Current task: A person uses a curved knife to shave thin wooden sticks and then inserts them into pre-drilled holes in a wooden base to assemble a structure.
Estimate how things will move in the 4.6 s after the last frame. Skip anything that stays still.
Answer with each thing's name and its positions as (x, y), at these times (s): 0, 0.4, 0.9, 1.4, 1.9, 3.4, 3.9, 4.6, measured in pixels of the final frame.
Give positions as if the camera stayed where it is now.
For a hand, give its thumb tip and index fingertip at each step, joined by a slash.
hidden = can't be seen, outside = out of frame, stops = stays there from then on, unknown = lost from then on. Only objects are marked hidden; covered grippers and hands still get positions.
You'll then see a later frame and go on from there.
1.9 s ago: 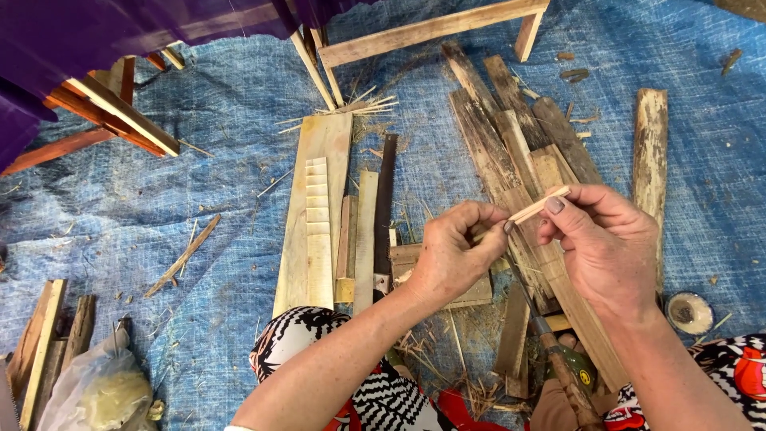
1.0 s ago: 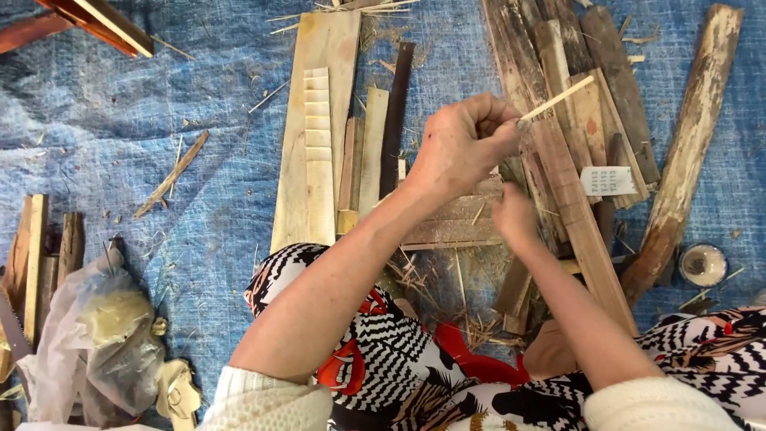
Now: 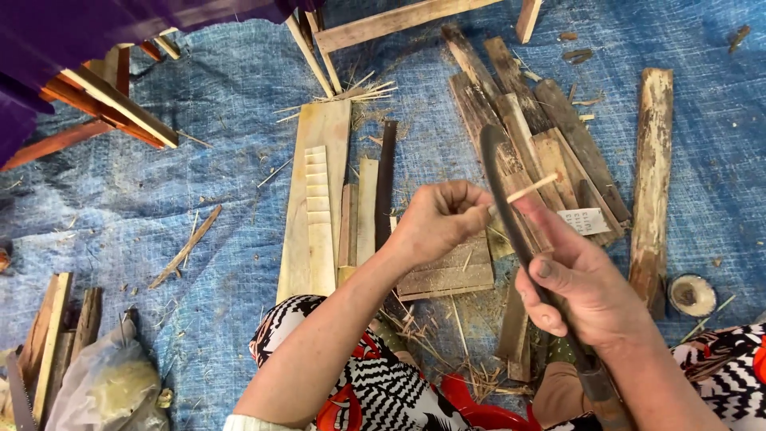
curved knife with wooden handle: (563, 321) (554, 324) (553, 324) (554, 326) (553, 326) (546, 330) (548, 332) (542, 335)
long thin wooden stick: (493, 206) (499, 220) (498, 223) (501, 226) (503, 236) (493, 241) (495, 247) (492, 256)
left hand: (488, 218)/(489, 219) (490, 232)/(484, 235) (490, 236)/(484, 239) (495, 236)/(487, 244) (492, 247)/(479, 257) (488, 249)/(477, 264) (493, 252)/(477, 271) (487, 271)/(485, 274)
right hand: (536, 259)/(514, 188) (530, 264)/(505, 203) (530, 265)/(506, 207) (533, 266)/(512, 224) (535, 271)/(519, 234) (517, 264)/(517, 239) (523, 271)/(512, 243) (518, 282)/(510, 248)

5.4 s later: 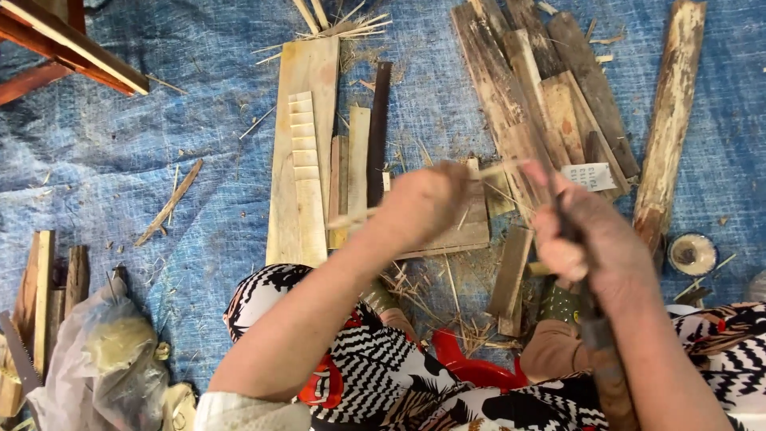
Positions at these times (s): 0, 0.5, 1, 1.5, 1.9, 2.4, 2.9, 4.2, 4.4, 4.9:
curved knife with wooden handle: (584, 287) (553, 315) (540, 301) stops
long thin wooden stick: (431, 194) (431, 191) (430, 182) (437, 181) (438, 192) (396, 177) (444, 199) (470, 204) (470, 205) (501, 186)
short wooden peg: hidden hidden hidden hidden hidden (463, 229) (464, 161) (475, 164) (469, 160) (500, 147)
left hand: (457, 184)/(460, 192) (459, 188)/(465, 175) (464, 172)/(467, 175) (461, 164)/(464, 170) (468, 189)/(479, 192) (441, 148)/(448, 136) (489, 174)/(488, 164) (501, 184)/(497, 175) (500, 190)/(501, 181) (488, 195)/(493, 185)
right hand: (567, 184)/(532, 168) (512, 250)/(518, 239) (507, 166)/(486, 150) (502, 166)/(490, 162) (516, 196)/(497, 196) (471, 236)/(469, 231) (512, 172)/(505, 171) (516, 174)/(513, 187) (517, 181)/(513, 177) (556, 151)/(554, 151)

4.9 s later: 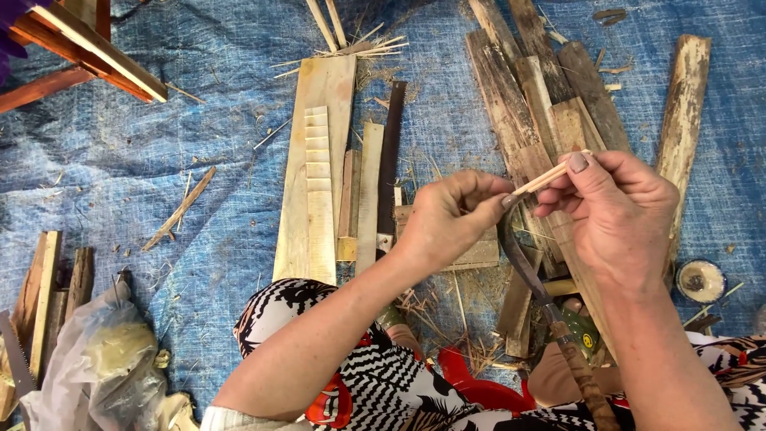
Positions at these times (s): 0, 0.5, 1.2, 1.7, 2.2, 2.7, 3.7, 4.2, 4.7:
curved knife with wooden handle: (552, 311) (552, 311) (552, 311) (552, 311) (552, 311) (546, 306) (595, 332) stops
long thin wooden stick: (515, 196) (515, 198) (493, 174) (491, 179) (482, 165) (482, 162) (520, 211) (527, 220) (525, 223)
short wooden peg: (551, 177) (549, 181) (503, 174) (507, 180) (471, 238) (463, 224) hidden hidden hidden
left hand: (501, 205)/(506, 195) (509, 208)/(510, 198) (481, 183)/(489, 183) (487, 187)/(488, 184) (476, 169)/(478, 169) (480, 171)/(478, 169) (506, 227)/(497, 229) (505, 235)/(500, 234) (506, 236)/(500, 237)
right hand: (575, 163)/(573, 163) (572, 175)/(571, 171) (583, 156)/(570, 159) (575, 162)/(519, 161) (479, 223)/(481, 226) (501, 234)/(518, 221) (550, 272)/(528, 197) (552, 271)/(525, 211) (551, 270)/(534, 223)

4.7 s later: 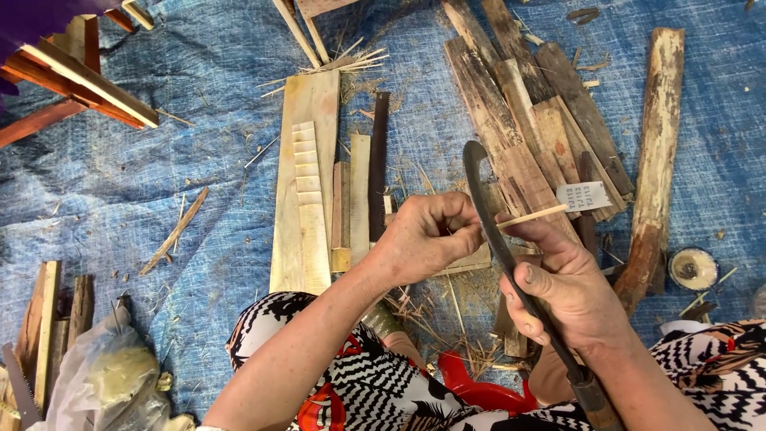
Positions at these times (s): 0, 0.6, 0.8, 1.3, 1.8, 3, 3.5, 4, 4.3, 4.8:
curved knife with wooden handle: (547, 326) (547, 326) (546, 328) (541, 327) (538, 327) (536, 327) (533, 328) (535, 328) (535, 321) (553, 311)
long thin wooden stick: (499, 225) (498, 234) (501, 233) (498, 238) (495, 235) (496, 240) (497, 251) (499, 250) (490, 240) (436, 188)
left hand: (482, 239)/(476, 240) (479, 253)/(479, 251) (485, 249)/(476, 256) (475, 252)/(467, 260) (471, 251)/(474, 252) (476, 257)/(485, 241) (483, 262)/(465, 275) (486, 259)/(478, 274) (476, 250)/(478, 249) (434, 198)/(445, 187)
right hand: (525, 269)/(508, 225) (520, 275)/(507, 239) (516, 301)/(501, 222) (509, 298)/(507, 241) (500, 284)/(501, 222) (500, 287)/(505, 236) (498, 289)/(511, 256) (498, 284)/(508, 246) (497, 255)/(488, 223) (500, 247)/(514, 224)

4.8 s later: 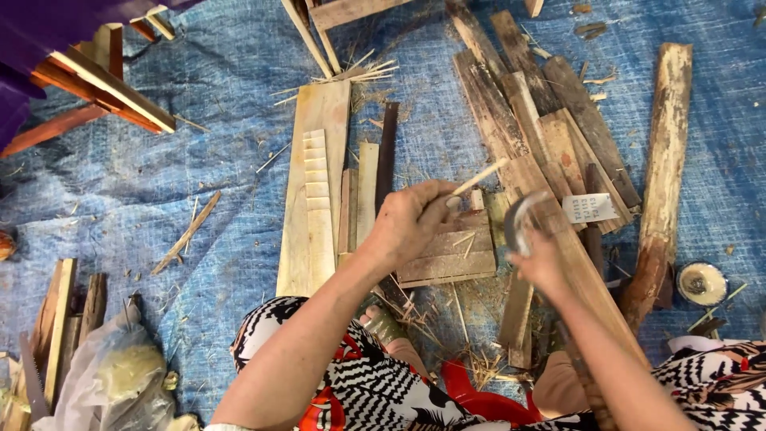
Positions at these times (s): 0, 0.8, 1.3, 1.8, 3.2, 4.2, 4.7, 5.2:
long thin wooden stick: (452, 194) (456, 202) (459, 202) (436, 210) (484, 230) (482, 237) (494, 223) (510, 205)
short wooden peg: hidden hidden hidden (507, 212) (497, 222) (500, 226) (511, 211) (523, 200)
left hand: (450, 204)/(461, 193) (469, 193)/(473, 202) (469, 204)/(463, 207) (468, 200)/(471, 207) (497, 207)/(511, 177) (497, 213)/(512, 187) (495, 204)/(500, 199) (489, 221)/(496, 216)
right hand: (510, 256)/(526, 234) (505, 194)/(492, 182) (497, 195)/(494, 190) (515, 205)/(491, 202) (505, 208)/(502, 206) (503, 217)/(505, 215) (517, 201)/(516, 196) (530, 187)/(530, 184)

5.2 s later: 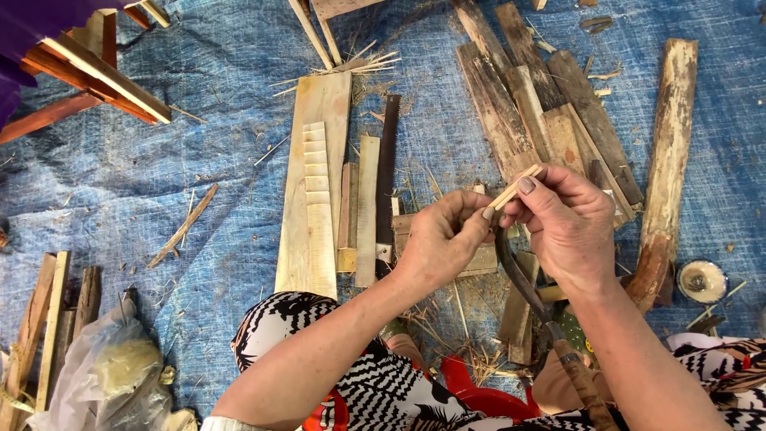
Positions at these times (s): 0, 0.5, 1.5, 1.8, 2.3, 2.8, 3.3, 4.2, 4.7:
curved knife with wooden handle: (552, 326) (552, 326) hidden hidden (574, 318) (575, 339) (567, 340) (562, 339) (559, 338)
long thin wooden stick: (505, 199) (506, 197) (479, 164) (482, 164) (489, 173) (533, 214) (540, 229) (540, 243) (534, 236)
short wooden peg: (517, 189) (521, 186) (476, 246) (474, 239) (474, 239) hidden hidden hidden hidden
left hand: (485, 215)/(491, 209) (487, 209)/(490, 209) (457, 184)/(464, 184) (457, 182)/(467, 182) (463, 194)/(470, 195) (496, 240)/(496, 242) (504, 247)/(495, 256) (496, 263)/(521, 243) (494, 255)/(517, 222)
right hand: (525, 180)/(525, 177) (529, 178)/(529, 177) (481, 241)/(482, 241) (490, 238)/(499, 233) (536, 239)/(533, 229) (547, 285)/(529, 200) (540, 280)/(515, 224) (534, 282)/(519, 239) (530, 275)/(517, 233)

